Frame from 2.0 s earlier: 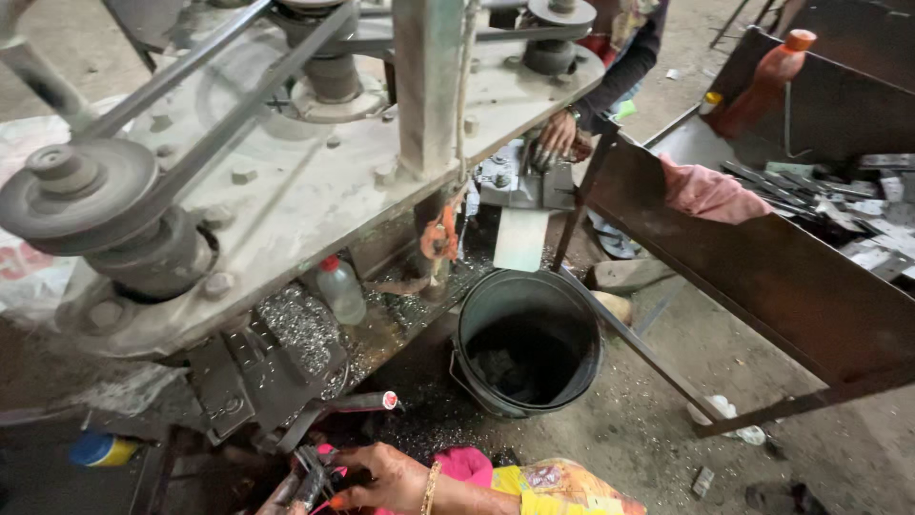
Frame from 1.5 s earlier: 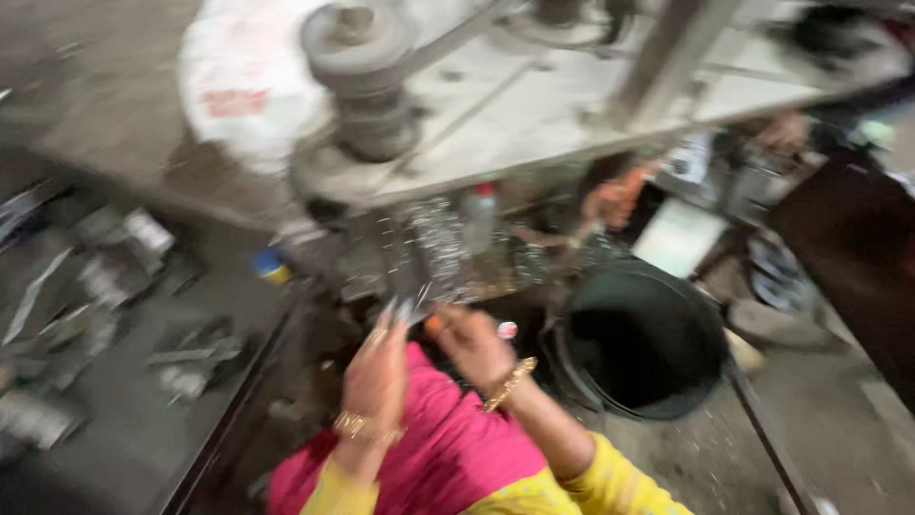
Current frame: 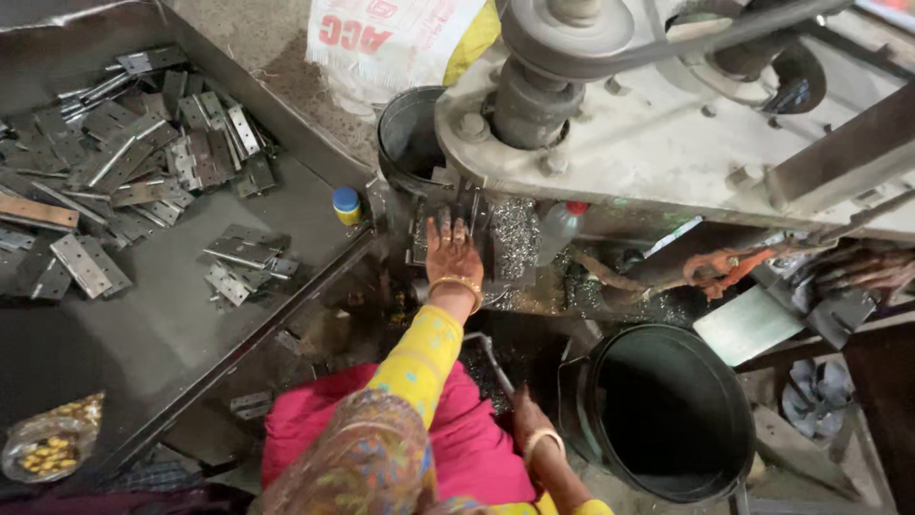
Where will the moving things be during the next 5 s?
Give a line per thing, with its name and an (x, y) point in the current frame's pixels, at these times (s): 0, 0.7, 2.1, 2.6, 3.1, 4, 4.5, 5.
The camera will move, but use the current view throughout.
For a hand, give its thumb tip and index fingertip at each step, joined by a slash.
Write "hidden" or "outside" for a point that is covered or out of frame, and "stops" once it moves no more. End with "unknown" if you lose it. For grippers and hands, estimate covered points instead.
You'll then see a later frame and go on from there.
bent metal lever handle: (495, 366) (511, 352) (503, 359) (509, 369) (510, 367) (513, 345) (540, 371) (519, 318)
steel hinge: (246, 249) (246, 249) (246, 249) (246, 249) (246, 249) (230, 263) (431, 324) (470, 280)
left hand: (469, 249)/(464, 230) (490, 277)/(474, 250) (483, 260)/(477, 254) (483, 262)/(476, 251) (475, 259)/(469, 236) (237, 278)/(237, 265) (426, 314)/(422, 287) (479, 295)/(489, 271)
right hand: (511, 409)/(526, 388) (538, 382)/(546, 363) (525, 402)/(539, 382) (529, 399)/(536, 398) (519, 406)/(536, 398) (522, 354)/(540, 328) (465, 321)/(461, 308) (535, 342)/(552, 316)

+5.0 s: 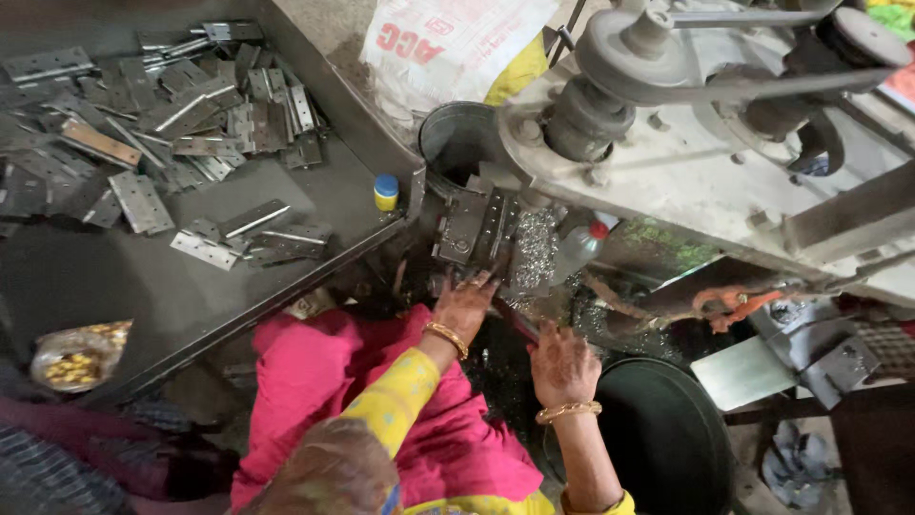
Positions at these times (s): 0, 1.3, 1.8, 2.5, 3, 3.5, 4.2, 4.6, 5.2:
bent metal lever handle: (518, 322) (496, 374) (495, 375) (516, 356) (498, 372) (501, 373) (495, 379) (516, 347) (513, 349)
steel hinge: (500, 212) (499, 182) hidden hidden hidden hidden hidden hidden hidden
steel hinge: (482, 275) (486, 229) (486, 218) (497, 223) (495, 212) (498, 219) (489, 214) (498, 215) (498, 215)
steel hinge: (296, 236) (296, 236) (296, 236) (296, 236) (296, 236) (296, 236) (296, 236) (279, 231) (420, 214)
left hand: (483, 295)/(495, 274) (499, 257)/(498, 237) (498, 248)/(499, 228) (512, 267)/(505, 260) (494, 275)/(488, 271) (486, 266)/(482, 257) (487, 256)/(482, 246) (347, 239)/(347, 234) (416, 218)/(423, 218)
right hand: (531, 345)/(549, 323) (502, 417)/(517, 408) (511, 400)/(518, 410) (533, 382)/(541, 357) (505, 413)/(519, 396) (501, 424)/(523, 398) (507, 411)/(516, 397) (533, 394)/(544, 380) (530, 383)/(539, 361)

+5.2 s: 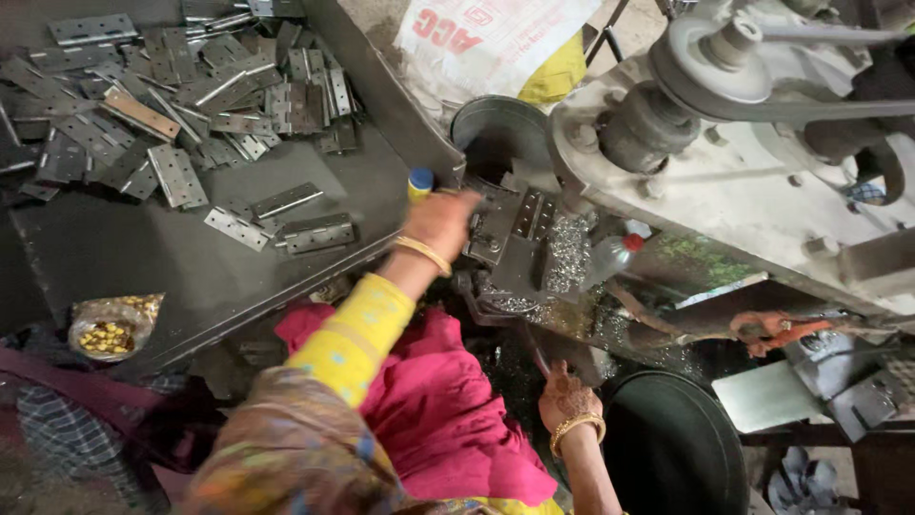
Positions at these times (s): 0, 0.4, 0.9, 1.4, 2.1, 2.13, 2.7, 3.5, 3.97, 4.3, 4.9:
bent metal lever handle: (536, 351) (538, 350) (529, 366) (525, 369) (521, 374) (519, 370) (537, 350) (550, 341) (542, 364) (536, 366) (520, 376)
steel hinge: (535, 216) (535, 216) (543, 204) (536, 214) (549, 187) (540, 184) (528, 173) stops
steel hinge: (472, 215) (519, 259) (524, 247) (516, 253) (522, 229) (519, 225) (522, 236) (532, 222) (534, 218) (534, 227) (539, 224)
left hand: (452, 213)/(459, 213) (522, 280)/(517, 263) (518, 268)/(519, 246) (511, 271)/(515, 247) (526, 257)/(525, 239) (525, 257)/(523, 240) (526, 285)/(516, 261) (523, 289)/(515, 285) (524, 265)/(518, 262) (521, 269)/(515, 265) (522, 262)/(518, 246)
right hand: (553, 386)/(562, 364) (556, 380)/(566, 359) (532, 411)/(546, 388) (545, 408)/(550, 395) (530, 418)/(537, 404) (535, 417)/(544, 403) (557, 383)/(565, 364) (561, 361)/(569, 360) (550, 399)/(563, 388) (543, 419)/(545, 379) (529, 411)/(531, 388)

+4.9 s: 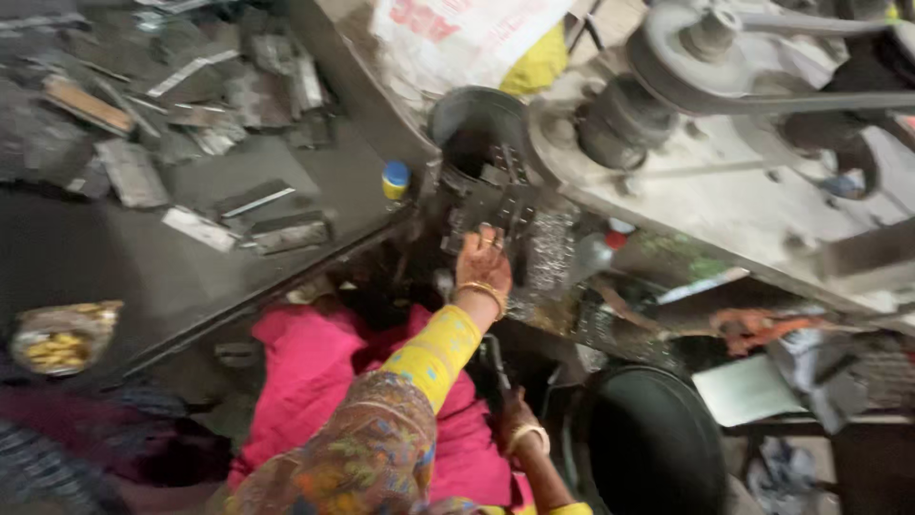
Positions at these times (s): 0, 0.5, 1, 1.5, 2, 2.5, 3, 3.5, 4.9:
bent metal lever handle: (497, 366) (515, 351) (503, 348) (496, 350) (522, 336) (518, 358) (495, 358) (494, 360) (516, 363)
steel hinge: (513, 213) (522, 205) (508, 201) (508, 201) (508, 201) (516, 190) (507, 161) hidden hidden
steel hinge: (254, 197) (254, 197) (254, 197) (466, 245) (494, 240) (497, 233) (494, 209) (502, 205) (511, 213)
left hand: (496, 253)/(492, 236) (503, 240)/(500, 226) (367, 212)/(362, 205) (453, 234)/(450, 225) (503, 266)/(496, 261) (496, 264)/(491, 253) (497, 253)/(491, 242) (497, 247)/(496, 228) (497, 267)/(490, 265)
right hand: (507, 401)/(508, 378) (528, 388)/(536, 365) (518, 405)/(526, 384) (491, 406)/(515, 382) (539, 352)/(545, 351) (529, 377)/(530, 392) (504, 394)/(515, 388) (510, 394)/(518, 382) (526, 401)/(532, 383)

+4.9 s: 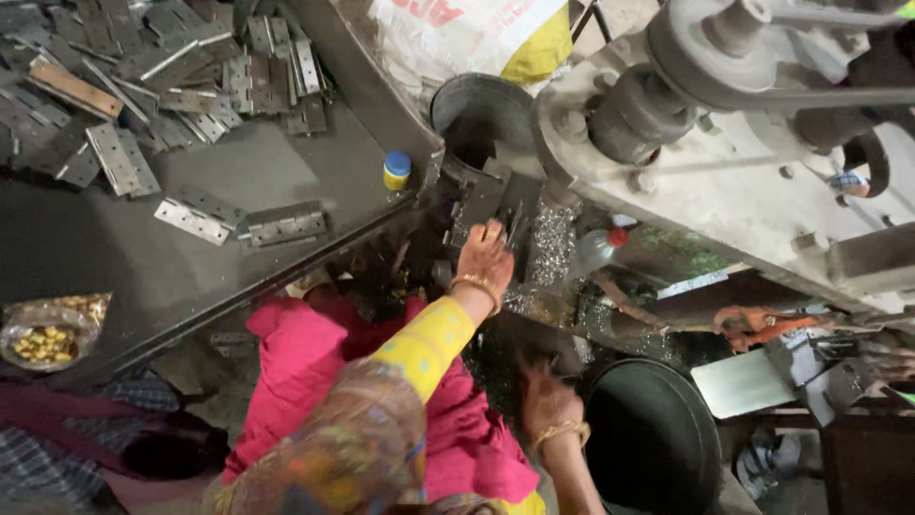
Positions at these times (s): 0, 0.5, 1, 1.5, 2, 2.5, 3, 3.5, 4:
bent metal lever handle: (519, 358) (511, 344) (505, 359) (507, 360) (498, 349) (501, 353) (500, 345) (516, 345) (501, 359)
steel hinge: (284, 225) (284, 225) (284, 225) (284, 225) (284, 225) (300, 226) (306, 207) (492, 249) (499, 231)
left hand: (502, 262)/(495, 259) (503, 251)/(494, 243) (512, 247)/(505, 227) (510, 246)/(504, 227) (256, 228)/(254, 189) (289, 238)/(278, 194) (314, 221)/(296, 203) (511, 280)/(498, 255) (502, 258)/(502, 231)
right hand: (530, 396)/(535, 377) (525, 389)/(531, 368) (515, 388)/(523, 371) (515, 391)/(515, 376) (510, 399)/(518, 386) (507, 394)/(518, 382) (506, 387)/(520, 373) (526, 380)/(538, 357) (503, 399)/(517, 377)

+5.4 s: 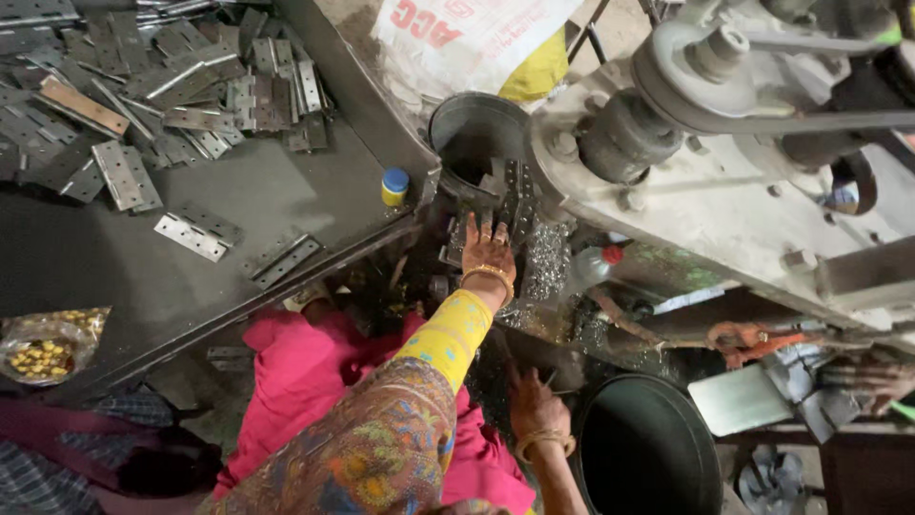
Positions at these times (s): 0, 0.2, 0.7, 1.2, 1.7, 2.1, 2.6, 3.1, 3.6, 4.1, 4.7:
bent metal lever handle: (506, 356) (497, 375) (520, 361) (520, 352) (510, 363) (505, 361) (489, 369) (495, 370) (497, 356) (517, 358) (503, 368)
steel hinge: (497, 229) (503, 229) (523, 227) (514, 223) (510, 225) (508, 224) (507, 216) (518, 216) (518, 216) (518, 216) (518, 191)
steel hinge: (283, 259) (283, 259) (283, 259) (283, 259) (283, 259) (283, 259) (283, 259) (275, 251) (421, 241) (498, 262) (501, 238)
left hand: (503, 254)/(502, 235) (507, 253)/(508, 231) (526, 288)/(537, 273) (498, 288)/(490, 275) (499, 273)/(495, 257) (496, 268)/(496, 251) (499, 259)/(497, 240) (293, 244)/(280, 224) (400, 235)/(408, 218) (494, 291)/(489, 278) (491, 275)/(490, 259)
right hand: (508, 399)/(519, 382) (497, 405)/(507, 391) (517, 389)/(539, 367) (530, 377)/(542, 357) (512, 403)/(530, 391) (509, 408)/(518, 384) (499, 415)/(509, 395) (497, 413)/(510, 404) (500, 400)/(511, 392) (529, 371)/(539, 367) (510, 396)/(521, 389)

